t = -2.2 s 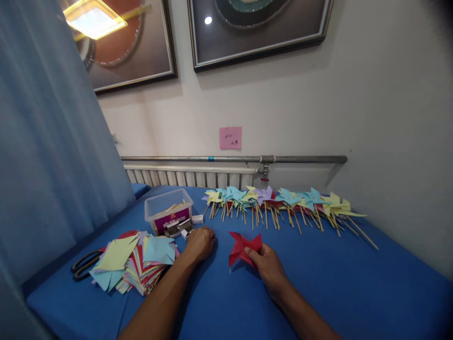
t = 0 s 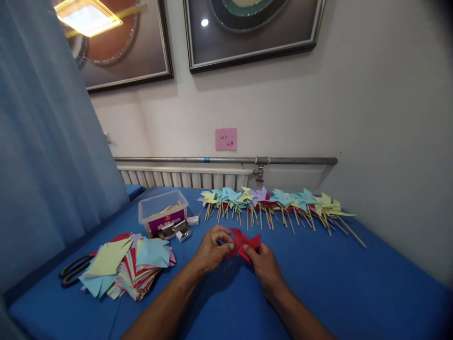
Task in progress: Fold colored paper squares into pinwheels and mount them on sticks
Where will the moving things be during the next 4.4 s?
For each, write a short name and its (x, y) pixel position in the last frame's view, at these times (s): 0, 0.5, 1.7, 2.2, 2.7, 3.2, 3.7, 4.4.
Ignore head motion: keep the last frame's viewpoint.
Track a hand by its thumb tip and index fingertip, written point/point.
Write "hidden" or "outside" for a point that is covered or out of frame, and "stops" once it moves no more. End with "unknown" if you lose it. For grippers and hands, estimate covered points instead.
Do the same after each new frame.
left hand: (230, 245)/(232, 248) (234, 250)/(237, 252) (233, 249)/(232, 252) (233, 250)/(232, 252) (233, 250)/(232, 252) (232, 250)/(232, 249) (235, 243)/(230, 245) (239, 251)/(236, 251)
right hand: (241, 242)/(240, 242) (237, 245)/(237, 245) (234, 247)/(234, 245) (235, 248)/(233, 244) (234, 248)/(234, 247) (234, 247)/(234, 245) (238, 245)/(238, 244) (233, 248)/(234, 245)

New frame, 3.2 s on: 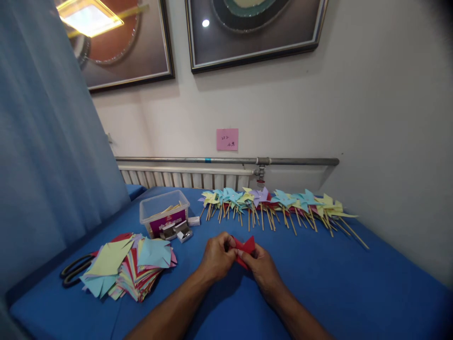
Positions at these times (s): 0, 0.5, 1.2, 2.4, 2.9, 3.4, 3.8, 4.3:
thin wooden stick: hidden hidden hidden hidden hidden hidden (203, 218) (229, 252)
left hand: (234, 251)/(234, 250) (237, 244)/(232, 246) (241, 253)/(238, 252) (175, 199)/(176, 202) unknown
right hand: (236, 248)/(236, 246) (240, 246)/(240, 245) (235, 249)/(236, 246) (238, 248)/(237, 246) (236, 249)/(237, 247) (237, 249)/(237, 246) (242, 245)/(244, 244) (242, 243)/(245, 243)

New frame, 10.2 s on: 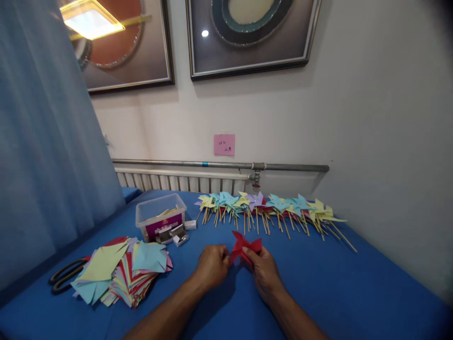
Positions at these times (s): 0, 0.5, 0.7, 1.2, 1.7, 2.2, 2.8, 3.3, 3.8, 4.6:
red paper pinwheel: (243, 247) (244, 248) (246, 245) (244, 236) (237, 224) (234, 221) (216, 214) (217, 215) (217, 215) (330, 201)
thin wooden stick: hidden hidden (230, 259) (229, 255) (227, 252) (226, 250) (222, 243) (223, 243) (225, 245) (338, 231)
left hand: (226, 257)/(229, 264) (227, 258)/(229, 265) (226, 260)/(228, 267) (226, 258)/(225, 263) (229, 252)/(224, 256) (229, 248)/(223, 253) (228, 240)/(222, 247) (228, 242)/(223, 248) (228, 242)/(224, 250) (229, 246)/(223, 255)
right hand: (241, 245)/(245, 244) (242, 245)/(245, 243) (244, 244)/(247, 242) (249, 239)/(251, 242) (249, 238)/(252, 234) (239, 245)/(240, 238) (228, 264)/(229, 272) (230, 266)/(229, 272) (232, 265)/(230, 270) (340, 240)/(336, 245)

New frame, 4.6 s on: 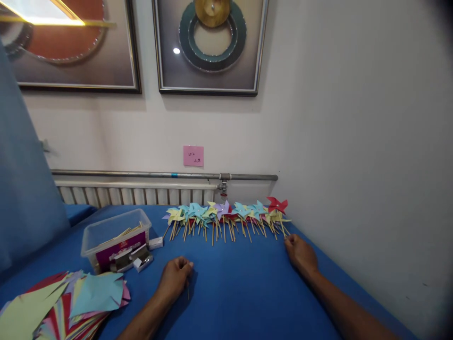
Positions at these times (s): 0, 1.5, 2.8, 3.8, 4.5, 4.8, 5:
red paper pinwheel: (277, 206) (249, 211) stops
thin wooden stick: (284, 230) (258, 232) (254, 227) stops
light blue paper square: (97, 293) (97, 293) (97, 293) (95, 286) (171, 244) (198, 269) (199, 270)
left hand: (196, 259)/(190, 270) (196, 266)/(190, 275) (186, 260)/(187, 266) (119, 293)/(119, 285) (166, 238)/(165, 245) (198, 251)/(193, 255) (198, 252)/(192, 259)
right hand: (286, 237)/(284, 242) (265, 239)/(265, 243) (188, 304)/(197, 319) (201, 271)/(212, 285) (202, 259)/(203, 272) (211, 254)/(202, 258) (200, 265)/(200, 267)

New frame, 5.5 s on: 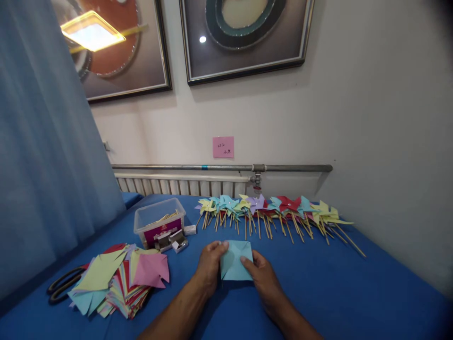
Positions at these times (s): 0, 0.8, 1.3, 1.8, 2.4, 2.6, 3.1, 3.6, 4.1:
left hand: (229, 239)/(229, 249) (232, 245)/(227, 249) (230, 249)/(227, 252) (235, 255)/(236, 262) (234, 252)/(234, 255) (234, 249)/(230, 257) (239, 258)/(230, 261) stops
right hand: (239, 254)/(236, 253) (238, 254)/(235, 252) (240, 253)/(237, 252) (241, 251)/(237, 251) (239, 254)/(237, 253) (238, 256)/(236, 254) (237, 256)/(236, 257) (236, 257)/(234, 257) (248, 246)/(241, 254)

